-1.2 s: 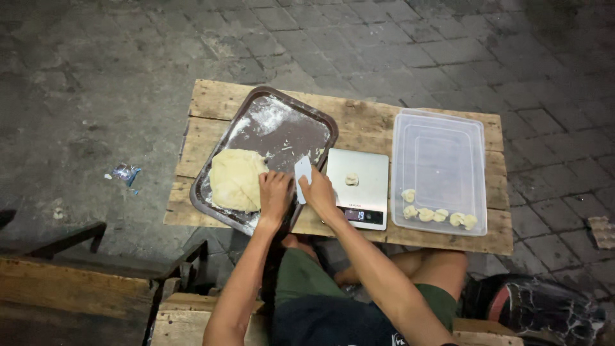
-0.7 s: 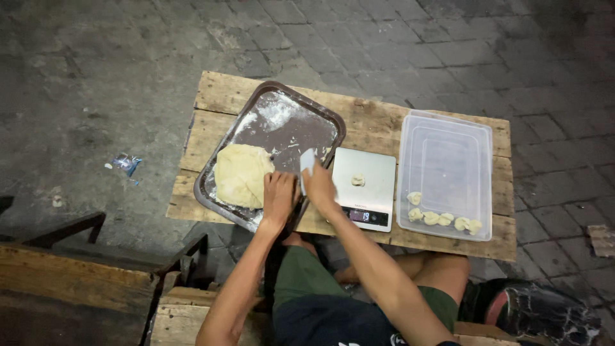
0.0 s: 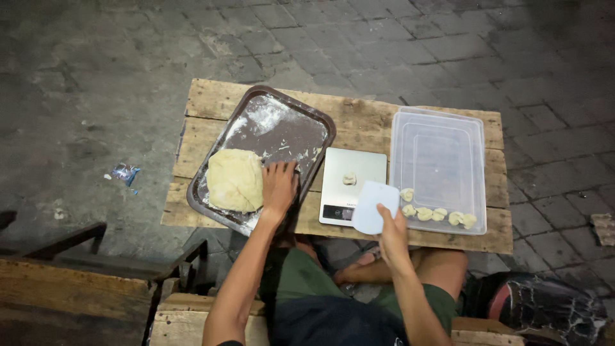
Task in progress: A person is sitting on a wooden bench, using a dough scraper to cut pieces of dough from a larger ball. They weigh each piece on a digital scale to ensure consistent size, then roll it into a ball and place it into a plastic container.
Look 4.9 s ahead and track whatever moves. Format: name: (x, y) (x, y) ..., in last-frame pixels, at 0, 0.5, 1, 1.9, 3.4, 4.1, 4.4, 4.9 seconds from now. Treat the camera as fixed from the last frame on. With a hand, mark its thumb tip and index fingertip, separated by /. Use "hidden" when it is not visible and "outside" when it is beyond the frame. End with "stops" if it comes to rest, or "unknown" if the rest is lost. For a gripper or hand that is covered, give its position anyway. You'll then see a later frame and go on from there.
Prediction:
white plastic dough scraper: (375, 208) (421, 218) (434, 225) (435, 221) (438, 235) (429, 234) (424, 234) (399, 225)
small dough piece: (349, 179) (349, 179) (349, 179) (349, 179) (351, 178) (352, 178) (352, 174) (334, 173)
left hand: (296, 176)/(295, 165) (324, 171)/(325, 170) (351, 180)/(353, 176) (339, 178)/(330, 160) (350, 178)/(354, 172) (343, 181)/(353, 178) (346, 178)/(353, 172) (330, 173)/(335, 169)
right hand: (379, 202)/(378, 199) (422, 214)/(419, 214) (434, 220)/(428, 223) (435, 217)/(429, 220) (436, 230)/(432, 233) (427, 232)/(422, 236) (423, 232)/(418, 236) (400, 220)/(396, 221)

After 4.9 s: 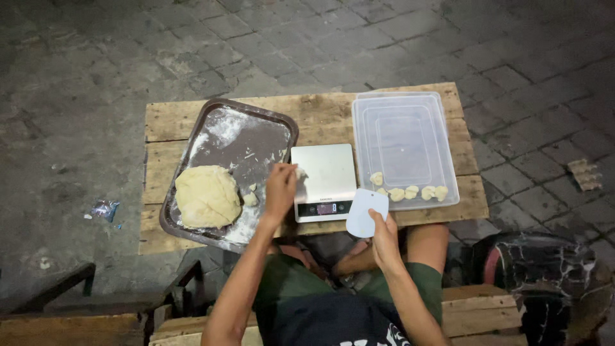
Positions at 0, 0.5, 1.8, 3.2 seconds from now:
white plastic dough scraper: (367, 213) (372, 218) (267, 184) (267, 184)
small dough piece: (300, 173) (298, 174) (274, 190) hidden
left hand: (296, 175)/(300, 169) (294, 174)/(296, 168) (269, 185)/(270, 183) (348, 191)/(355, 168)
right hand: (370, 208)/(367, 209) (374, 214)/(371, 218) (298, 169)/(288, 155) (359, 228)/(346, 192)

